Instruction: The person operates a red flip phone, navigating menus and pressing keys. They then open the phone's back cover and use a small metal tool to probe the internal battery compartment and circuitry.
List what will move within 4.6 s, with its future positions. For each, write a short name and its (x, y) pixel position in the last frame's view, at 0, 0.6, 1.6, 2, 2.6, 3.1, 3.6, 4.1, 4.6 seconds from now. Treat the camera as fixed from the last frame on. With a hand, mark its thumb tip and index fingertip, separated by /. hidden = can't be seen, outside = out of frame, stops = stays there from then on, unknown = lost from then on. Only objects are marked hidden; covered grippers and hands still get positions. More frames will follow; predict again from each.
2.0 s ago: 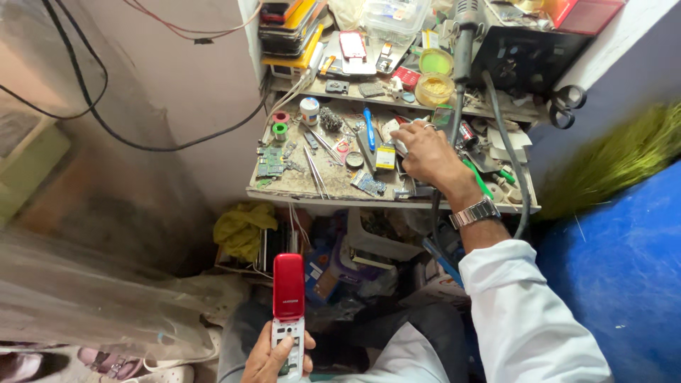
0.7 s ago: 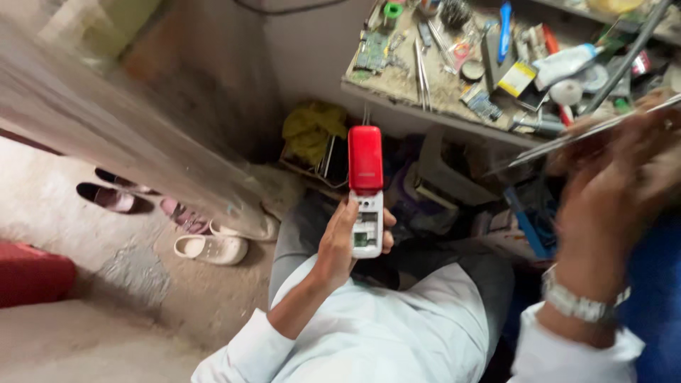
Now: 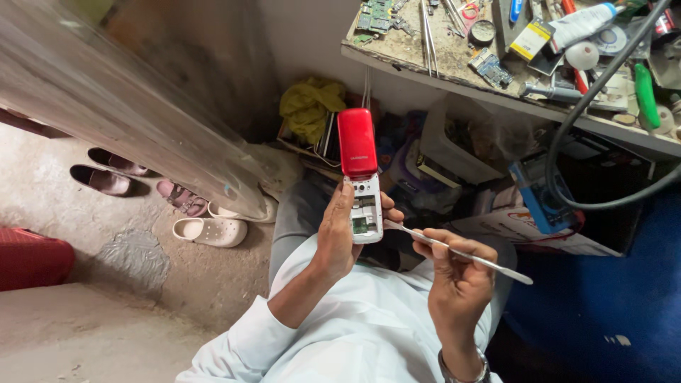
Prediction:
red flip phone: (362, 176) (363, 178) (362, 186) (363, 190) (367, 192) (362, 184) (365, 186) stops
thin metal pry tool: (458, 252) (433, 264) (438, 275) (449, 260) (441, 249) (434, 274) (415, 267) (422, 256) (421, 251)
left hand: (343, 185)/(373, 183) (351, 193)/(374, 189) (347, 198)/(370, 195) (348, 199)/(372, 196) (346, 196)/(381, 201) (341, 194)/(386, 198) (347, 201)/(382, 201) (351, 203)/(382, 203) (349, 204)/(379, 205)
right hand: (438, 246)/(452, 239) (411, 254)/(427, 250) (405, 258)/(417, 253) (420, 250)/(425, 245) (432, 244)/(425, 238) (402, 263)/(410, 257) (390, 259)/(399, 252) (392, 252)/(397, 246) (395, 249)/(398, 243)

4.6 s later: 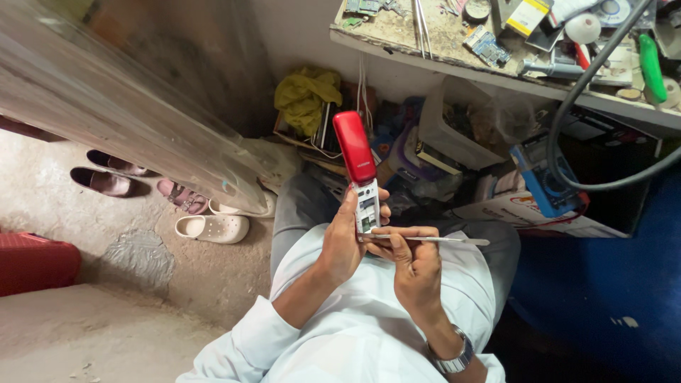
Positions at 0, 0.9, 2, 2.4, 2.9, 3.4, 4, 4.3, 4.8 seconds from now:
red flip phone: (363, 180) (338, 172) (355, 173) (341, 172) (340, 174) (341, 178) (338, 179) (337, 177) (345, 188)
thin metal pry tool: (421, 238) (367, 297) (393, 274) (427, 266) (433, 266) (425, 267) (408, 293) (410, 293) (379, 294)
left hand: (347, 194)/(378, 194) (336, 190)/(360, 182) (335, 186)/(369, 177) (321, 178)/(354, 167) (318, 175)/(355, 166) (322, 176)/(356, 170) (318, 177)/(349, 172) (318, 177)/(350, 171) (323, 186)/(357, 181)
right hand: (395, 237)/(398, 231) (358, 268)/(364, 270) (373, 248)/(370, 229) (393, 254)/(397, 240) (402, 257)/(398, 249) (393, 259)/(388, 253) (377, 268)/(373, 264) (378, 271)/(373, 266) (361, 285)/(358, 276)

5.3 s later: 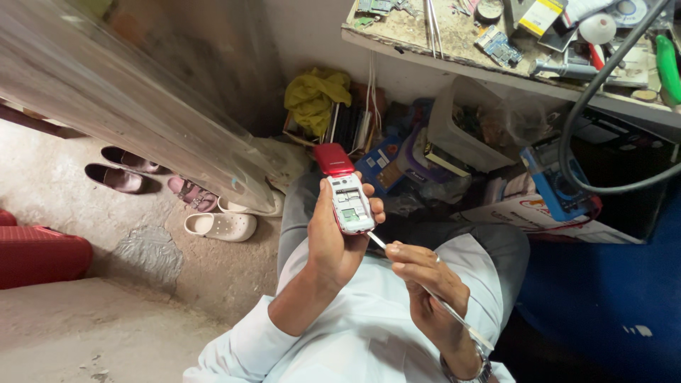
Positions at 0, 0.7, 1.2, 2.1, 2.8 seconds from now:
red flip phone: (343, 182) (345, 176) (352, 179) (355, 192) (356, 179)
thin metal pry tool: (429, 289) (438, 284) (437, 269) (395, 296) (388, 281)
left hand: (320, 182)/(356, 175) (322, 179)/(360, 169) (329, 188)/(369, 185) (330, 191)/(369, 185) (332, 192)/(379, 201)
right hand: (398, 269)/(397, 264) (405, 265)/(401, 260) (404, 261)/(398, 256) (380, 283)/(380, 283) (372, 251)/(369, 235)

